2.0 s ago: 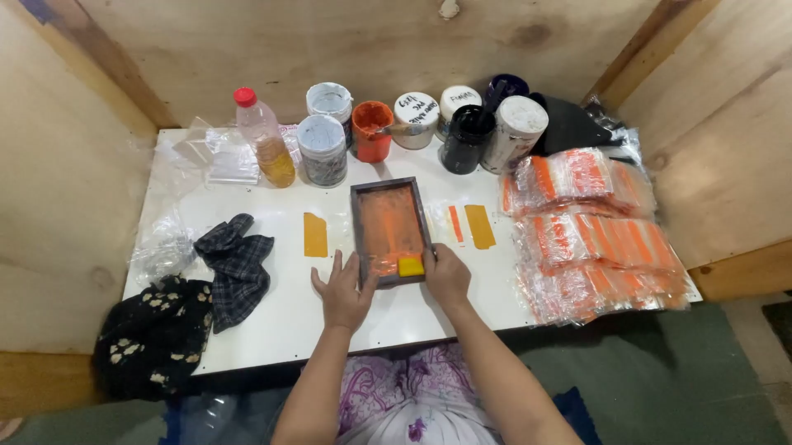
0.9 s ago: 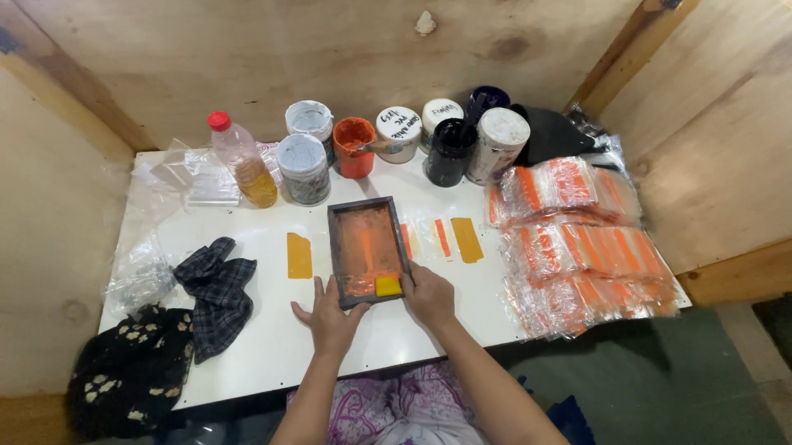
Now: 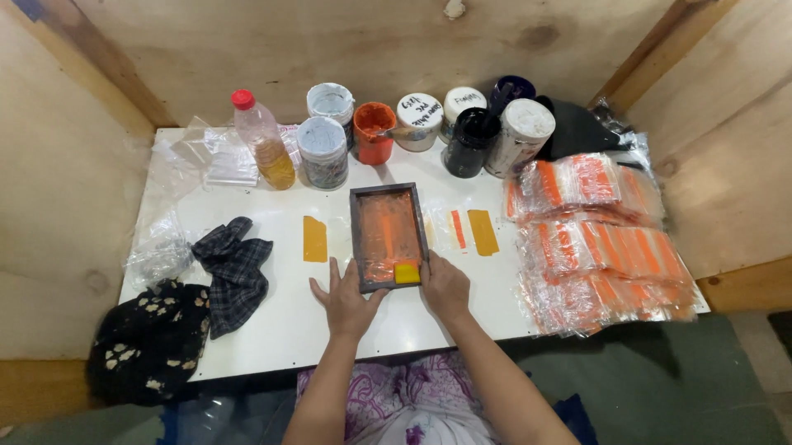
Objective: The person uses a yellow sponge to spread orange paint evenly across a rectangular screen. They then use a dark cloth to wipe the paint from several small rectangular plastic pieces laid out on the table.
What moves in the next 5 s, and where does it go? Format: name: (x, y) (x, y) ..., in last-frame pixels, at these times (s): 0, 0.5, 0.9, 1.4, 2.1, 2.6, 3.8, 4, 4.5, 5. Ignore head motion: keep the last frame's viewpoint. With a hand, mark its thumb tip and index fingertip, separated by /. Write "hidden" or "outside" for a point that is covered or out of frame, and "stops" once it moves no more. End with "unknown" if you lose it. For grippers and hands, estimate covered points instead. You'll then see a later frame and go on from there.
yellow sponge squeegee: (407, 273) (407, 273) (407, 273) (407, 273) (401, 275) (403, 262) (397, 227) (394, 217) (385, 235) (387, 212)
left hand: (385, 288)/(356, 262) (384, 288)/(356, 261) (375, 279)/(355, 263) (364, 275)/(346, 260) (362, 242)/(355, 224) (362, 243)/(359, 227) stops
right hand: (422, 262)/(427, 259) (420, 263)/(426, 259) (420, 263)/(425, 258) (419, 264)/(422, 252) (413, 283)/(406, 277) (413, 266)/(409, 262) (402, 230)/(402, 223) (400, 220)/(399, 211) (394, 248)/(389, 242) (397, 215)/(393, 212)

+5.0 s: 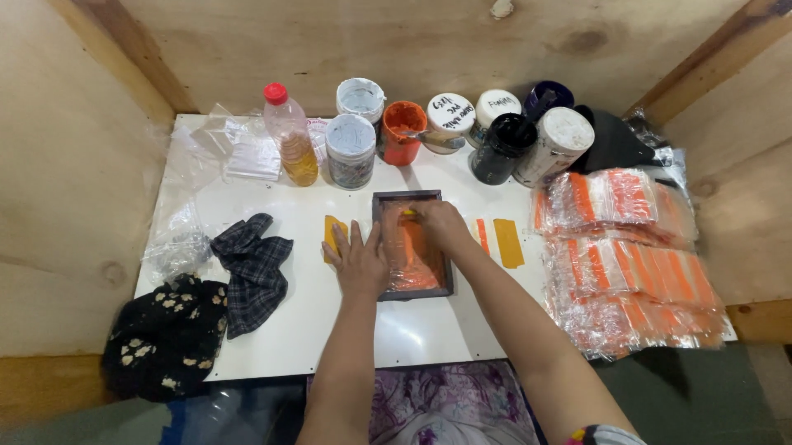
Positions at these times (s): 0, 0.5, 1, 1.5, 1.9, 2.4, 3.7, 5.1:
yellow sponge squeegee: (408, 213) (408, 249) (414, 246) (402, 246) (408, 246) (407, 214) (409, 204) (411, 209)
right hand: (416, 215)/(411, 211) (414, 258)/(417, 257) (421, 254)/(416, 246) (410, 262)/(408, 257) (416, 251)/(412, 244) (416, 216)/(409, 211) (418, 205)/(413, 204) (419, 206)/(417, 208)

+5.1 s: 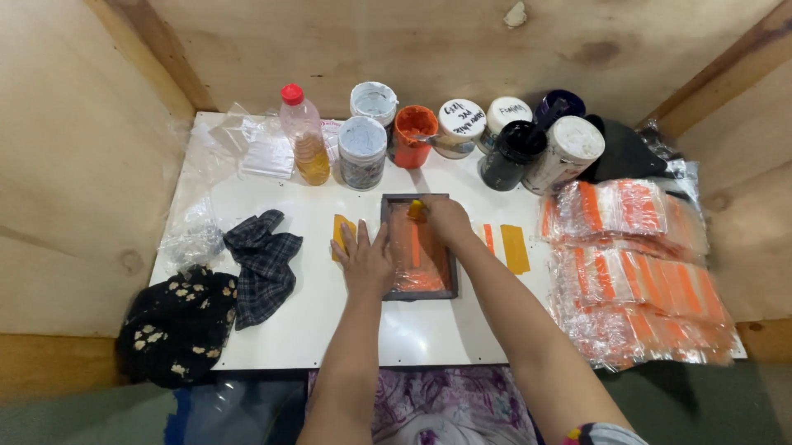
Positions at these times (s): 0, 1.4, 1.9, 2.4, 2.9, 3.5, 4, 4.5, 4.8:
dark-framed printing screen: (418, 246) (418, 246) (418, 246) (417, 247) (419, 248) (461, 234) (407, 238) (375, 244) (375, 243)
yellow sponge squeegee: (417, 210) (412, 276) (426, 288) stops
left hand: (385, 245)/(385, 227) (366, 240)/(364, 225) (362, 268)/(368, 252) (367, 272)/(374, 256) (366, 273)/(372, 259) (367, 271)/(373, 254) (342, 269)/(339, 254) (346, 276)/(344, 255) (344, 276)/(343, 252)
right hand: (425, 207)/(423, 209) (424, 277)/(419, 275) (452, 275)/(455, 264) (446, 277)/(457, 268) (452, 279)/(454, 272) (494, 270)/(496, 264) (440, 272)/(445, 263) (407, 274)/(412, 266) (405, 273)/(412, 265)

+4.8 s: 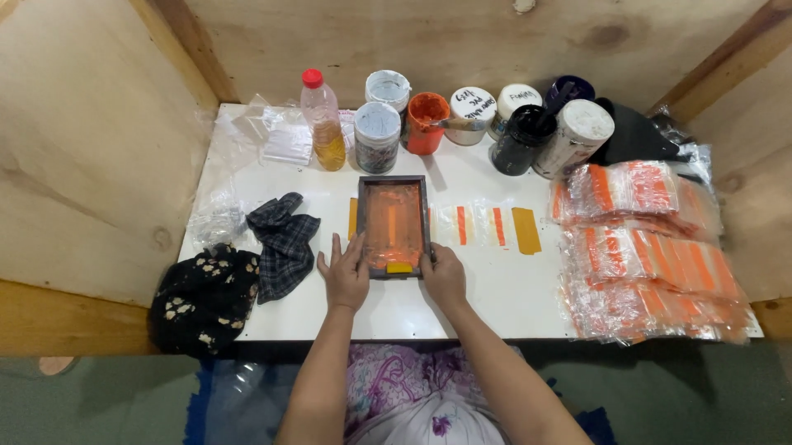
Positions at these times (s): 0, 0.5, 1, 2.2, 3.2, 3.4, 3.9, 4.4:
yellow sponge squeegee: (398, 267) (398, 267) (398, 267) (398, 251) (394, 201) (393, 212) (391, 242) (389, 190)
left hand: (364, 258)/(363, 235) (359, 257)/(356, 232) (362, 263)/(363, 243) (365, 229)/(363, 215) stops
right hand: (423, 254)/(429, 248) (420, 254)/(425, 248) (427, 251)/(429, 253) (402, 254)/(400, 248) (403, 205)/(398, 200) (400, 215)/(400, 214) (401, 250)/(397, 248) (397, 193)/(398, 196)

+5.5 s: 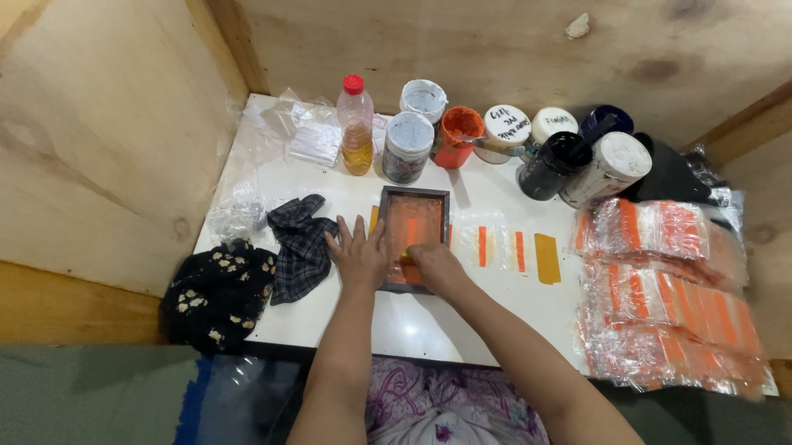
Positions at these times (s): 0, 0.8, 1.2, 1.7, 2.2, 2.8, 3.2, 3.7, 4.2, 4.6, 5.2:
yellow sponge squeegee: (407, 257) (406, 210) (401, 255) (413, 199) (404, 227) (398, 265) (397, 276) (314, 287) stops
left hand: (381, 239)/(382, 223) (382, 239)/(383, 224) (382, 238)/(382, 223) (383, 238)/(382, 223) (380, 238)/(381, 222) (380, 238)/(380, 222) (365, 234)/(358, 217) (379, 241)/(371, 234) (381, 239)/(371, 232) (382, 239)/(373, 233) (374, 232)/(365, 228)
right hand: (413, 258)/(412, 264) (413, 215)/(413, 218) (410, 259)/(408, 260) (421, 199)/(420, 201) (411, 231)/(409, 230) (412, 267)/(409, 269) (407, 281)/(402, 272) (468, 270)/(465, 257) (457, 274)/(456, 262) stops

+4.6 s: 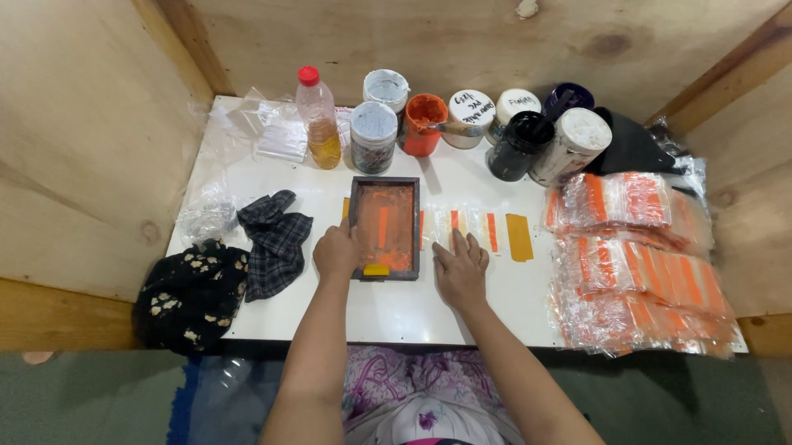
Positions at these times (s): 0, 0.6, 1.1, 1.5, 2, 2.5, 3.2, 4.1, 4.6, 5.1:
dark-framed printing screen: (384, 227) (380, 220) (355, 234) (299, 235) (291, 236) stops
dark plaid cloth: (273, 242) (273, 242) (273, 242) (273, 242) (221, 232) (244, 273) (477, 315) (482, 309) stops
clear plastic strip with orange stripes: (436, 227) (436, 227) (436, 227) (436, 227) (436, 227) (436, 227) (436, 227) (443, 227) (445, 207) (451, 205)
left hand: (355, 230)/(347, 225) (347, 224)/(340, 221) (323, 239)/(317, 236) (265, 244)/(257, 238) (233, 255)/(201, 242) (219, 282)/(223, 273) (387, 259)/(381, 246) (358, 241)/(372, 205) (367, 231)/(379, 198) (389, 260)/(389, 241)
right hand: (437, 259)/(433, 248) (437, 258)/(434, 248) (436, 257)/(438, 237) (434, 257)/(440, 237) (435, 257)/(441, 241) (429, 260)/(431, 246) (488, 306)/(488, 301) (515, 239)/(503, 224) (512, 225)/(502, 208) (491, 265)/(495, 245)

